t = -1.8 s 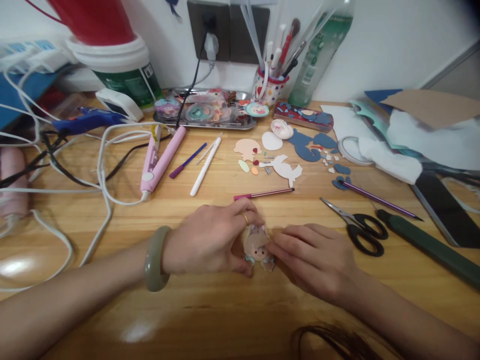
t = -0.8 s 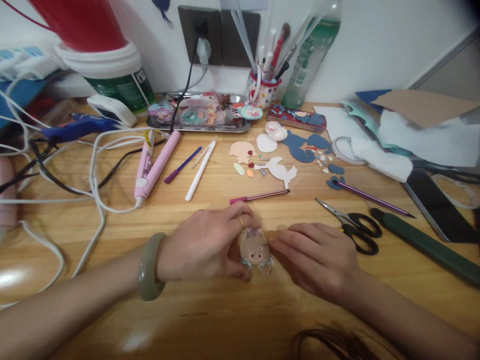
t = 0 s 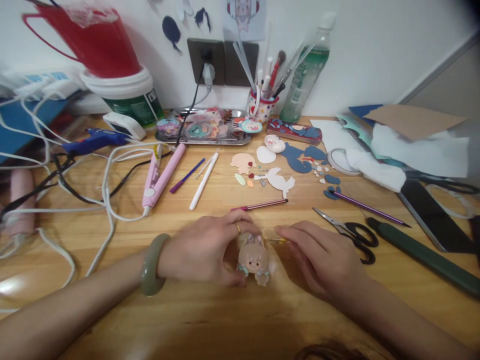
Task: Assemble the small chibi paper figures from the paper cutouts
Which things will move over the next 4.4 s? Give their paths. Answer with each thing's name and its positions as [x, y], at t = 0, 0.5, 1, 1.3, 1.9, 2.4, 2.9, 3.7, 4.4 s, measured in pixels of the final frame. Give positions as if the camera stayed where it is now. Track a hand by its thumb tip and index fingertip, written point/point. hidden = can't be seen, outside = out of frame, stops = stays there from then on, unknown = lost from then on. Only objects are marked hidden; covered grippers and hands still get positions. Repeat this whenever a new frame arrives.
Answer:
chibi paper figure with light brown hair: [253, 258] [280, 245] [310, 270] [299, 249] [293, 259] [292, 260] [294, 260] [294, 271] [293, 273]
small yellow craft tool with metal tip: [281, 240] [326, 250] [390, 290] [368, 266] [333, 272] [336, 277] hidden hidden hidden
left hand: [241, 277]/[263, 235] [262, 269]/[305, 215] [302, 226]/[343, 239] [281, 221]/[314, 233] [285, 214]/[317, 234] [285, 211]/[311, 245] [286, 221]/[300, 245] [289, 221]/[316, 265] [291, 224]/[317, 272]
right hand: [292, 247]/[279, 235] [299, 254]/[302, 270] [342, 291]/[332, 319] [370, 266]/[348, 263] [344, 274]/[342, 284] [347, 273]/[349, 277] [383, 317]/[336, 293] [407, 330]/[348, 290] [408, 338]/[343, 302]

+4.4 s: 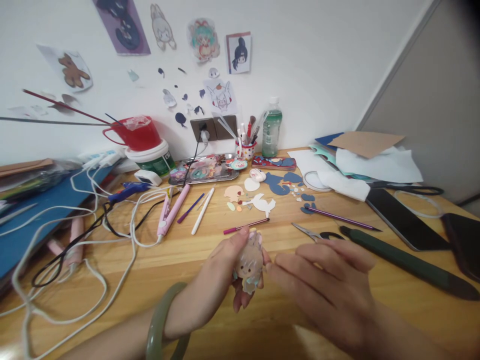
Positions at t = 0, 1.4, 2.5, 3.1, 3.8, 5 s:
small yellow craft tool with metal tip: hidden hidden hidden hidden [289, 239] [260, 261]
left hand: [247, 229]/[270, 262] [251, 231]/[262, 270] [252, 229]/[264, 267] [241, 231]/[260, 255] [253, 239]/[264, 246] [247, 272]/[250, 241]
right hand: [292, 277]/[272, 271] [292, 272]/[276, 267] [290, 267]/[278, 261] [291, 268]/[278, 259] [286, 237]/[281, 238] [273, 263]/[265, 261]

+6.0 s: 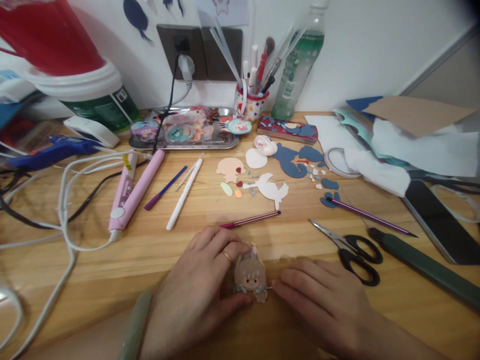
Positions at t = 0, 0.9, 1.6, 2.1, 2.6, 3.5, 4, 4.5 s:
small yellow craft tool with metal tip: [271, 287] [270, 278] [270, 278] [272, 278] [273, 277] [270, 279] [268, 277] [271, 271]
right hand: [291, 295]/[276, 286] [290, 291]/[274, 281] [291, 290]/[276, 282] [290, 286]/[278, 278] [287, 282]/[278, 277] [285, 282]/[274, 277] [285, 283]/[274, 278] [287, 280]/[279, 278]

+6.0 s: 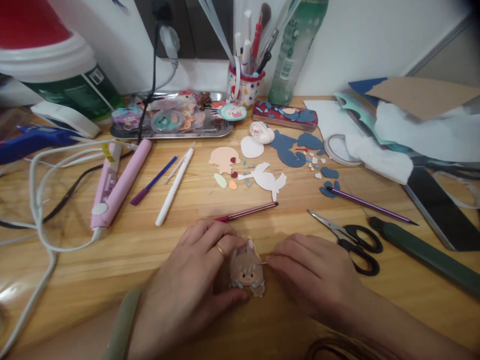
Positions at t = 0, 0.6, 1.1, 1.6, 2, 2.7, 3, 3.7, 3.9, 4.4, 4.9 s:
left hand: [243, 282]/[250, 246] [244, 283]/[251, 247] [244, 284]/[250, 248] [245, 285]/[249, 248] [244, 285]/[249, 248] [245, 283]/[250, 247] [244, 286]/[249, 249] [247, 288]/[250, 247] [246, 288]/[250, 247] [248, 287]/[248, 248] [249, 291]/[248, 248]
right hand: [279, 265]/[269, 263] [275, 265]/[266, 263] [275, 263]/[267, 261] [277, 266]/[268, 264] [277, 269]/[267, 266] [277, 271]/[267, 269] [276, 268]/[267, 266] [278, 275]/[267, 273] [279, 276]/[268, 274] stops

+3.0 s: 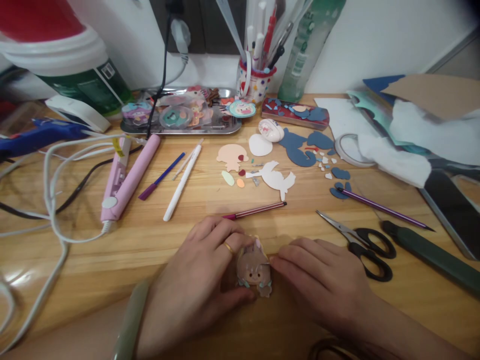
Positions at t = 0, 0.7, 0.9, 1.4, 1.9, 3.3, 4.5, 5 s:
chibi paper figure with light brown hair: [253, 268] [253, 268] [253, 269] [253, 268] [254, 270] [269, 258] stops
small yellow craft tool with metal tip: [268, 262] [268, 266] [269, 266] [268, 269] [269, 269] [286, 247] [280, 244] [281, 243]
left hand: [250, 285]/[256, 248] [253, 287]/[257, 246] [253, 287]/[257, 246] [254, 286]/[255, 246] [255, 290]/[255, 246] [260, 274]/[255, 255] [255, 268]/[250, 264] [256, 270]/[250, 266]
right hand: [283, 268]/[274, 266] [286, 276]/[274, 273] [288, 277]/[276, 274] [288, 280]/[274, 275] [289, 278]/[275, 272] [299, 252]/[283, 246] [299, 258]/[281, 249] [299, 259]/[285, 250]

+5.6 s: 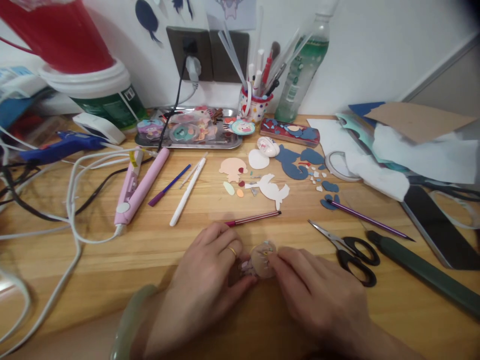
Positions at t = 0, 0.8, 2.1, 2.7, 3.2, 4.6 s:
right hand: [287, 263]/[275, 255] [285, 265]/[272, 257] [284, 266]/[270, 258] [287, 268]/[271, 259] [283, 262]/[269, 258] [281, 270]/[269, 262]

